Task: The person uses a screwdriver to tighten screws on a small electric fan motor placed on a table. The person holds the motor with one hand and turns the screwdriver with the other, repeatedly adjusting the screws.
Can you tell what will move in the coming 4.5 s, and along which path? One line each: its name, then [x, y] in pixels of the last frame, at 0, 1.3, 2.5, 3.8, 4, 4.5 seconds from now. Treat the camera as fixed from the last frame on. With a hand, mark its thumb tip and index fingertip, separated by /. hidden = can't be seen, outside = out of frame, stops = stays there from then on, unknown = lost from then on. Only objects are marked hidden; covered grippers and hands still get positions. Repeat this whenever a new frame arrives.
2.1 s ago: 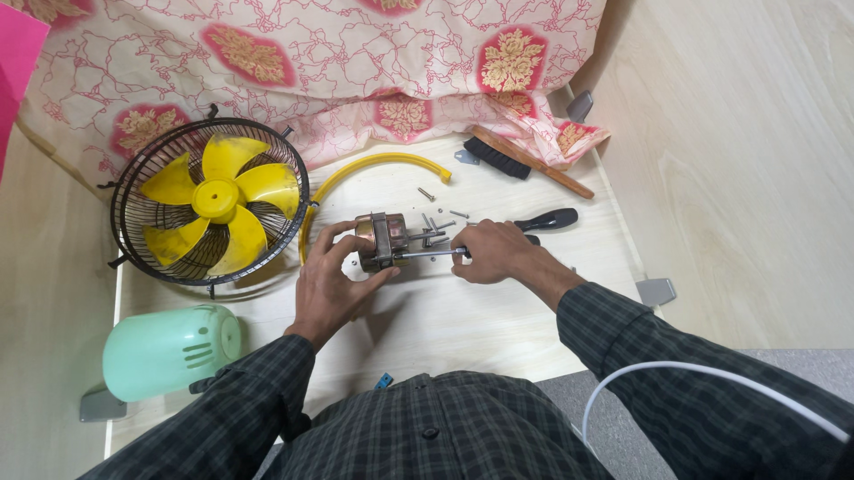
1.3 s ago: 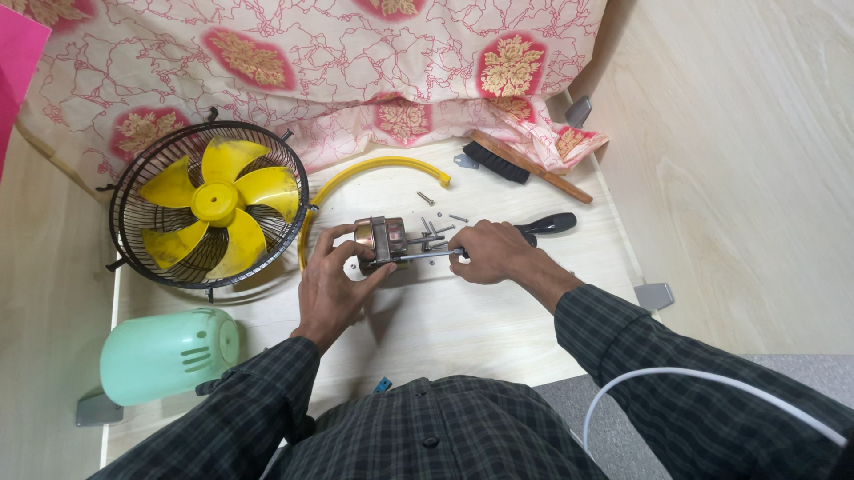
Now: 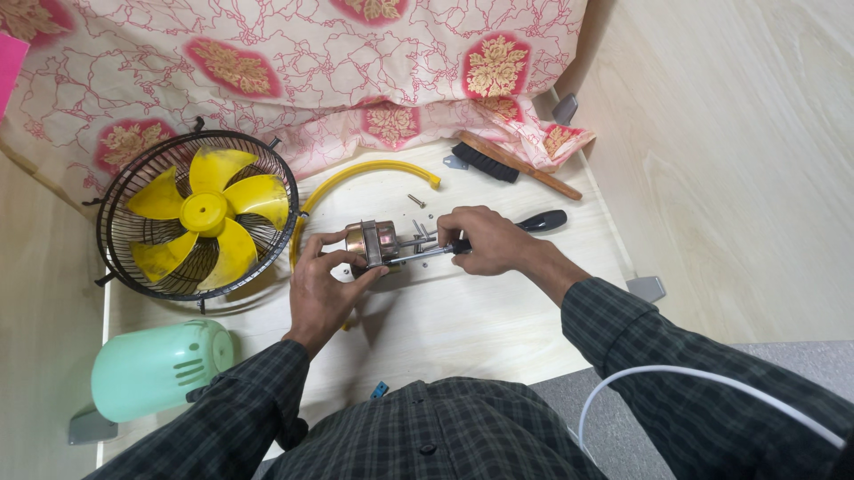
black-handled screwdriver: [456, 247] [398, 229] stops
right hand: [457, 263]/[451, 248] [379, 260]/[392, 254] [385, 257]/[390, 248] stops

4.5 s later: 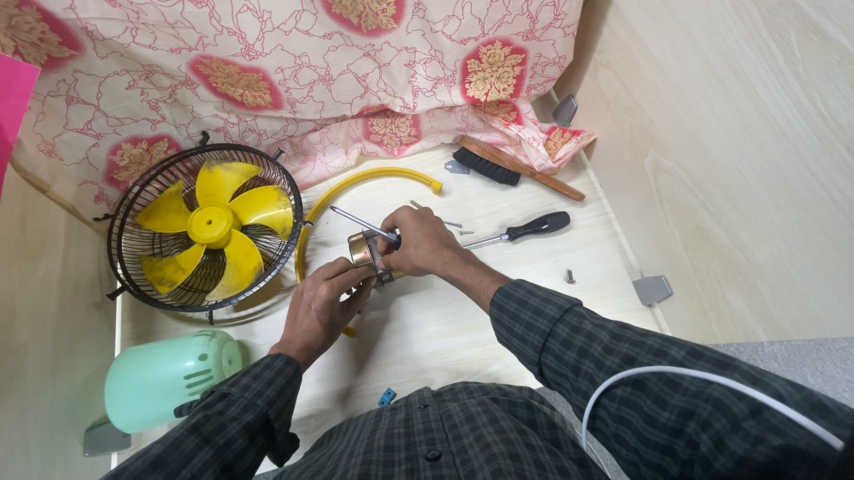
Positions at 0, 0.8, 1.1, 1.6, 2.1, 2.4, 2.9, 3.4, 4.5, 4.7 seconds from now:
black-handled screwdriver: [391, 239] [395, 239] [396, 238] [439, 243] [419, 239] stops
left hand: [368, 289]/[373, 270] [370, 289]/[371, 273] [368, 285]/[370, 271] [367, 284]/[367, 278] [373, 286]/[351, 244] [368, 282]/[358, 258] [367, 278]/[363, 270] stops
right hand: [383, 267]/[388, 255] [381, 267]/[389, 255] [382, 265]/[388, 255] [425, 258]/[414, 254] [387, 253]/[402, 242] [391, 253]/[402, 246] [394, 258]/[405, 259] stops

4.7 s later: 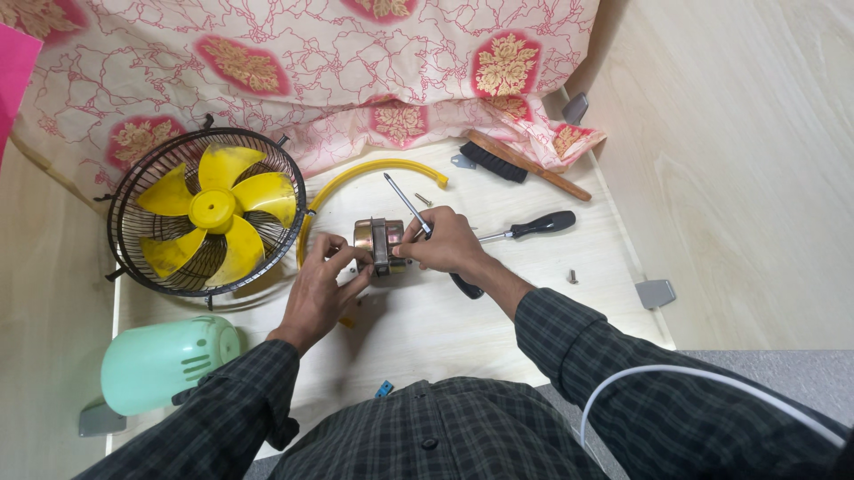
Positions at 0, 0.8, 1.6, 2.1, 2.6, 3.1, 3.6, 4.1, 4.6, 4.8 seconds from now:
black-handled screwdriver: [427, 229] [426, 226] [428, 223] [427, 224] [425, 224] [424, 224] [423, 225] [457, 229] [460, 244] [459, 244]
right hand: [398, 251]/[410, 248] [399, 252]/[409, 246] [399, 251]/[411, 243] [397, 248]/[411, 243] [400, 248]/[410, 243] [398, 249]/[409, 243] [399, 254]/[409, 246] [446, 245]/[432, 246] [467, 253]/[447, 256] [465, 253]/[445, 258]

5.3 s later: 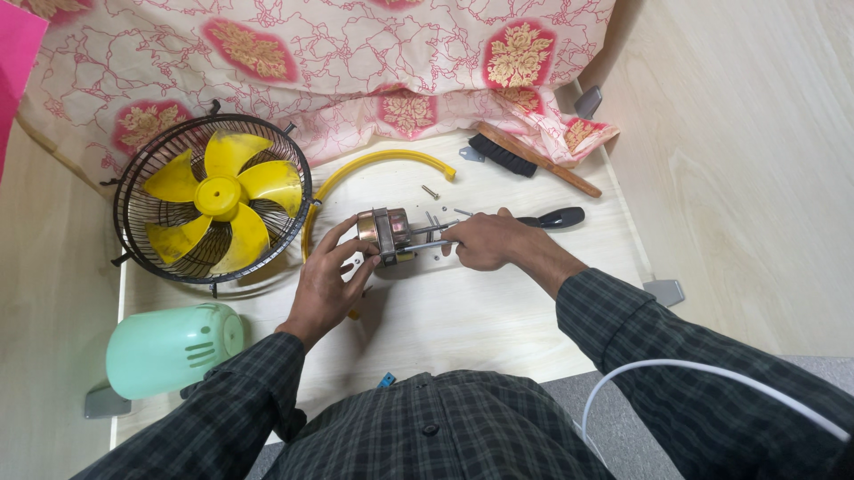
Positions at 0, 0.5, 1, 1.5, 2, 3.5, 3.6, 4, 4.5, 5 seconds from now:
black-handled screwdriver: [463, 241] [469, 237] [471, 242] [422, 231] [420, 230] [415, 222] [413, 222] [406, 221] stops
right hand: [471, 251]/[448, 252] [484, 237]/[453, 229] [465, 261]/[466, 256] [393, 252]/[408, 254] [394, 251]/[407, 256] [391, 248]/[409, 248] [392, 248]/[407, 249] [377, 245]/[410, 243] [368, 243]/[407, 240] [371, 242]/[410, 235]

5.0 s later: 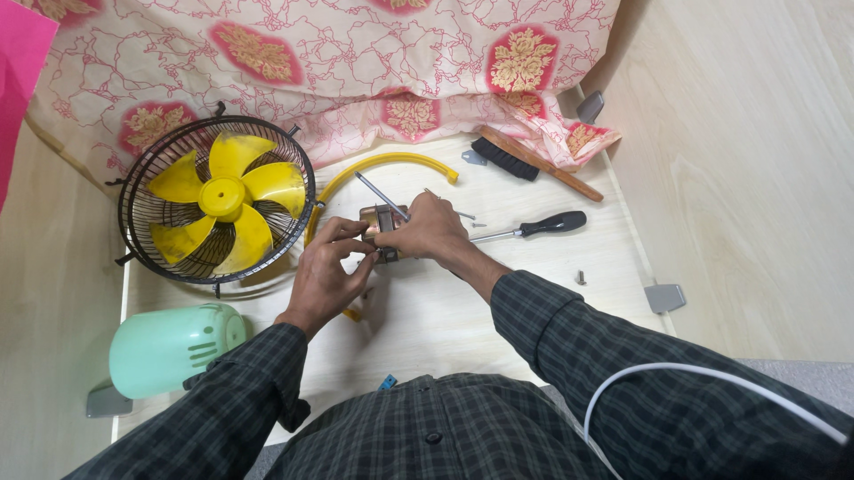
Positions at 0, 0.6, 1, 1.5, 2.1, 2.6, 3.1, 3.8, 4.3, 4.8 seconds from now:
black-handled screwdriver: [407, 219] [408, 218] [407, 218] [406, 220] [406, 220] [406, 220] [466, 240] [464, 239] [468, 232] [469, 227]
right hand: [374, 244]/[412, 237] [378, 246]/[412, 240] [376, 246]/[412, 238] [379, 247]/[408, 243] [378, 248]/[408, 242] [379, 248]/[409, 244] [460, 263]/[476, 256] [458, 258]/[469, 250] [487, 239]/[460, 230] [456, 247]/[464, 247]

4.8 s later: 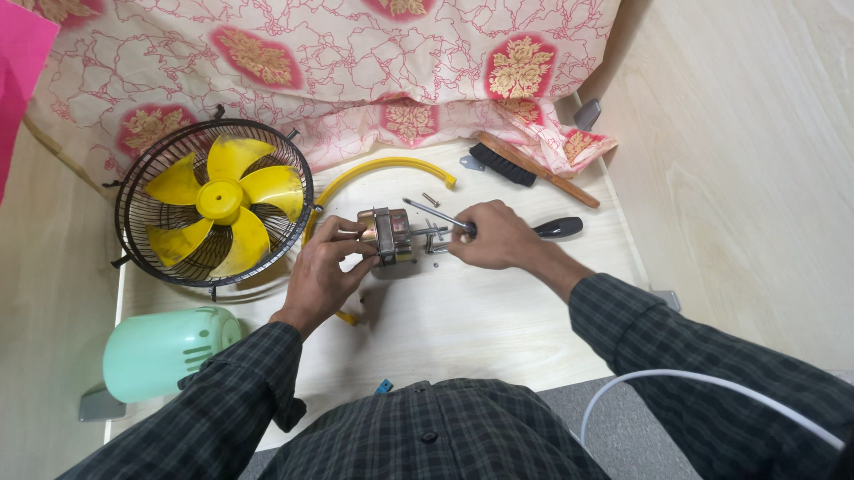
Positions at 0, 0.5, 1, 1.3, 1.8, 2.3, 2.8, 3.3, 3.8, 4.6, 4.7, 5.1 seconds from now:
black-handled screwdriver: [468, 227] [407, 224] stops
right hand: [455, 247]/[464, 246] [378, 248]/[409, 249] [377, 246]/[407, 249] [378, 246]/[406, 247] [377, 246]/[405, 246] [378, 247]/[406, 245] [374, 247]/[406, 243] [374, 247]/[407, 242] [379, 248]/[408, 247] stops

